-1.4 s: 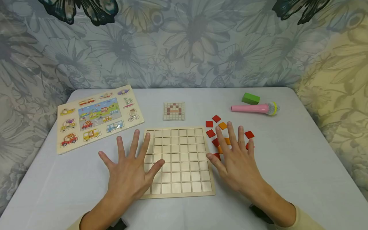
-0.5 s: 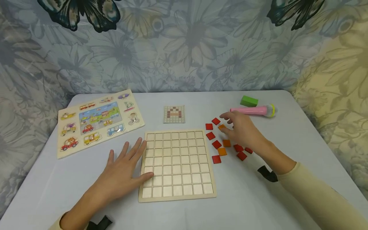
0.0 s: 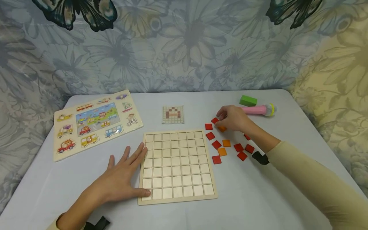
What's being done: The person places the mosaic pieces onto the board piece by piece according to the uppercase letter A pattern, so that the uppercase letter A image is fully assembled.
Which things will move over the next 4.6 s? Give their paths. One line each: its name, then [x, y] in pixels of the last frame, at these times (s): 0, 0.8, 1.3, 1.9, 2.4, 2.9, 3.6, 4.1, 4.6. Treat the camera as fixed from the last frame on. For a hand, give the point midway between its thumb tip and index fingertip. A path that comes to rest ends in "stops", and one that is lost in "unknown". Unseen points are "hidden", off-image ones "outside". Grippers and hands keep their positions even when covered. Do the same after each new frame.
red square mosaic tile: [215, 120] [214, 119] [210, 118] [198, 121] [186, 128] [176, 133] [174, 135] stops
right hand: [222, 121] [220, 119] [216, 119] [204, 122] [192, 129] [182, 134] [180, 136] stops

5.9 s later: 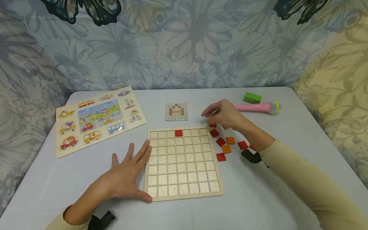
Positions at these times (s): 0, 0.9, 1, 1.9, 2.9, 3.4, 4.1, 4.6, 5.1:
red square mosaic tile: [213, 125] [213, 124] [213, 124] [213, 122] [208, 124] [203, 125] [193, 133] [189, 138] [188, 139]
right hand: [211, 119] [218, 124] [218, 124] [218, 123] [212, 125] [208, 126] [199, 135] [195, 140] [194, 141]

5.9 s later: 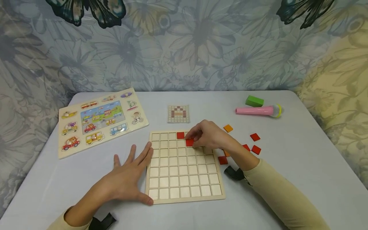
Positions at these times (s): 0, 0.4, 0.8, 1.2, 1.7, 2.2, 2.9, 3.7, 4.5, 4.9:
red square mosaic tile: [216, 136] [216, 136] [216, 136] [216, 136] [217, 136] [216, 136] [217, 135] [213, 133] [187, 138] [179, 142]
right hand: [196, 144] [200, 135] [212, 132] [222, 134] [224, 136] [222, 136] [223, 136] [217, 135] [192, 140] [184, 143]

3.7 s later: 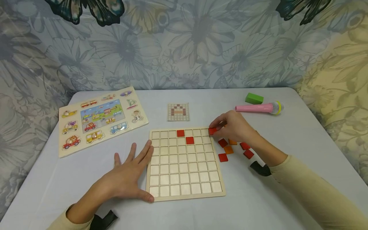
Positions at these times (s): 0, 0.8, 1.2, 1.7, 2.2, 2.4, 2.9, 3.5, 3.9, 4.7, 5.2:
red square mosaic tile: [213, 131] [187, 136] [179, 140] [174, 140] stops
right hand: [217, 132] [192, 138] [184, 141] [178, 142] [177, 143] [177, 143] [177, 144] [181, 138] [195, 132] [225, 137] [231, 141]

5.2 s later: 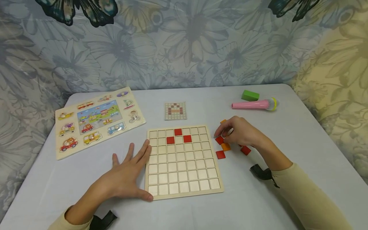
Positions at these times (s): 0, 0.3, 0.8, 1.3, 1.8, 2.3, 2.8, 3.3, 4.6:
red square mosaic tile: [220, 140] [219, 139] [217, 136] [216, 135] [213, 135] [206, 137] [199, 143] [197, 145] [196, 145]
right hand: [227, 139] [226, 139] [223, 137] [222, 136] [218, 136] [211, 139] [204, 144] [202, 146] [202, 147]

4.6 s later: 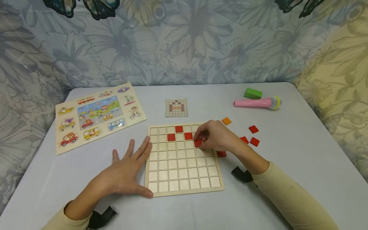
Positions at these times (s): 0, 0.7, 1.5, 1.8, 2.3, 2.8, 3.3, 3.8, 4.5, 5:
red square mosaic tile: [221, 153] [221, 153] [221, 152] [221, 153] [222, 153] [222, 151] [215, 147] [201, 144] [179, 142] [168, 143]
right hand: [203, 145] [210, 142] [227, 151] [227, 153] [228, 154] [227, 152] [219, 149] [207, 146] [185, 145] [173, 146]

